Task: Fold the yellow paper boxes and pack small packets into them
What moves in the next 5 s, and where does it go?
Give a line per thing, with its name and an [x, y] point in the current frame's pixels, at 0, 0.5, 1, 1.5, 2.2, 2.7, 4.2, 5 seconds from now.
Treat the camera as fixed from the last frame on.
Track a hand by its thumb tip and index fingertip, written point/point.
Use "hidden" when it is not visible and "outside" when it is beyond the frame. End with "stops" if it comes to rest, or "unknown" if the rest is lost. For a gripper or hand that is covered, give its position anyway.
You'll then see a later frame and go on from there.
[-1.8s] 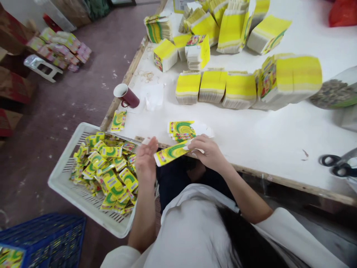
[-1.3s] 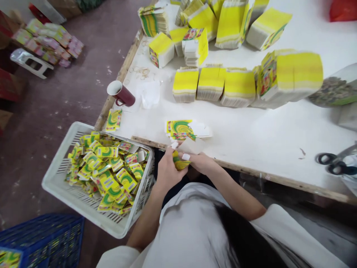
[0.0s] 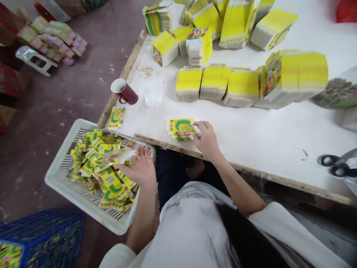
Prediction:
yellow paper box: [183, 127] [183, 128] [165, 155] [164, 149] [167, 151] [177, 160] [121, 157] hidden
yellow paper box: hidden hidden [184, 129] [184, 129] [184, 129] [184, 129] [185, 129] [157, 152]
left hand: [122, 161]/[138, 151] [158, 149]/[163, 144] [163, 154]/[169, 145] [159, 155]/[166, 148] [175, 157]/[164, 141] [182, 164]/[175, 146] [133, 152]/[117, 152] [140, 154]/[158, 148]
right hand: [190, 136]/[189, 128] [193, 134]/[193, 130] [174, 163]/[183, 159] [175, 162]/[177, 154] [181, 148]/[182, 133] [175, 157]/[167, 144] [188, 136]/[191, 130] [167, 170]/[171, 155]

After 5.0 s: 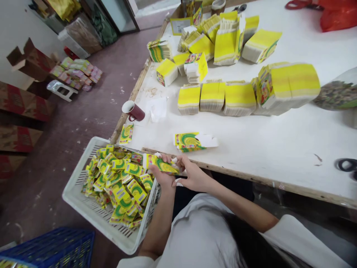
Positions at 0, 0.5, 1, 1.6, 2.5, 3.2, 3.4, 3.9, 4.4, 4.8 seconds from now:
yellow paper box: [163, 165] [178, 167] [187, 167] [180, 163] [138, 171] hidden hidden hidden hidden hidden
yellow paper box: [189, 141] [189, 141] [189, 141] [189, 141] [189, 141] [167, 166] [166, 167] [179, 169] [185, 170] [179, 166]
left hand: [148, 167]/[164, 160] [157, 175]/[164, 154] [192, 172]/[180, 157] [185, 168]/[175, 156] [137, 174]/[142, 164] [158, 162]/[167, 154] [151, 162]/[164, 158] [167, 178]/[161, 154] [191, 175]/[178, 160] [186, 172]/[176, 155]
right hand: [174, 181]/[177, 166] [191, 159]/[185, 166] [181, 162]/[178, 150] [188, 162]/[175, 156] [193, 148]/[192, 140] [179, 178]/[184, 166] [175, 180]/[180, 167] [191, 162]/[188, 166] [180, 166]/[175, 156] [184, 167]/[173, 156]

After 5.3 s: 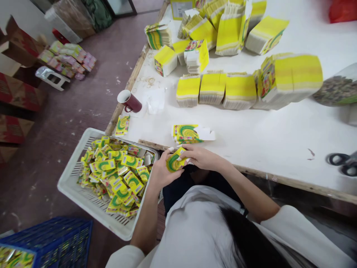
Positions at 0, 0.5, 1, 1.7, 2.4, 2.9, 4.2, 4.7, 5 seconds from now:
yellow paper box: [186, 132] [186, 132] [186, 133] [169, 155] [163, 154] [174, 152] [183, 160] [181, 153] [179, 156]
left hand: [182, 169]/[173, 149] [181, 164]/[169, 144] [130, 164]/[141, 157] [172, 153]/[176, 146] [158, 154]/[171, 144] [163, 153]/[166, 143] [191, 168]/[182, 154] [185, 162]/[176, 149] [185, 164]/[176, 152]
right hand: [184, 160]/[178, 161] [183, 159]/[175, 154] [196, 138]/[195, 133] [181, 158]/[185, 152] [178, 170]/[177, 154] [179, 158]/[180, 151] [182, 160]/[172, 151] [188, 155]/[176, 144] [189, 161]/[179, 159]

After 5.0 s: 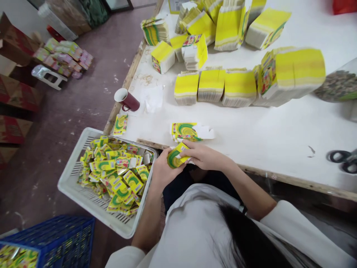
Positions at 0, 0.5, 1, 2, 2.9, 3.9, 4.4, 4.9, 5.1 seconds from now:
yellow paper box: [177, 156] [134, 159] hidden hidden hidden hidden hidden hidden hidden
yellow paper box: [185, 130] [185, 130] [185, 131] [171, 151] [179, 160] [174, 153] hidden hidden hidden
yellow paper box: hidden hidden hidden [185, 130] [185, 130] [185, 130] [186, 130] [160, 159] [163, 156]
left hand: [184, 163]/[175, 151] [140, 163]/[143, 152] [149, 153]/[159, 149] [146, 162]/[150, 143] [185, 166]/[177, 150] [177, 160]/[165, 149] [134, 156]/[144, 153] [149, 156]/[160, 151] [153, 155]/[166, 152]
right hand: [188, 160]/[178, 158] [188, 144]/[188, 133] [195, 139]/[195, 133] [189, 148]/[182, 150] [182, 160]/[172, 144] [183, 154]/[184, 134] [193, 137]/[194, 132] [170, 178]/[174, 161] [170, 172]/[176, 159]

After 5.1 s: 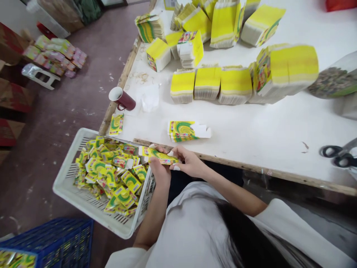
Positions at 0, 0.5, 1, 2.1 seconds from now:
yellow paper box: [160, 156] [166, 152] [168, 157] [183, 161]
left hand: [150, 155]/[163, 151] [154, 155]/[164, 143] [156, 153]/[163, 152] [189, 166]/[178, 149]
right hand: [168, 171]/[173, 158] [174, 164]/[175, 151] [172, 163]/[176, 154] [180, 156]/[172, 146]

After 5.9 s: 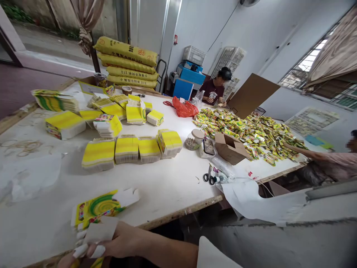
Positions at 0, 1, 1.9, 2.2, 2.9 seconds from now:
yellow paper box: [96, 252] [81, 263] hidden hidden hidden
yellow paper box: [99, 208] [99, 208] [103, 208] [77, 244] [82, 259]
right hand: outside/[74, 263] [100, 254]/[92, 254] [122, 210]/[120, 206] [110, 237]/[110, 224] [106, 243]/[99, 247]

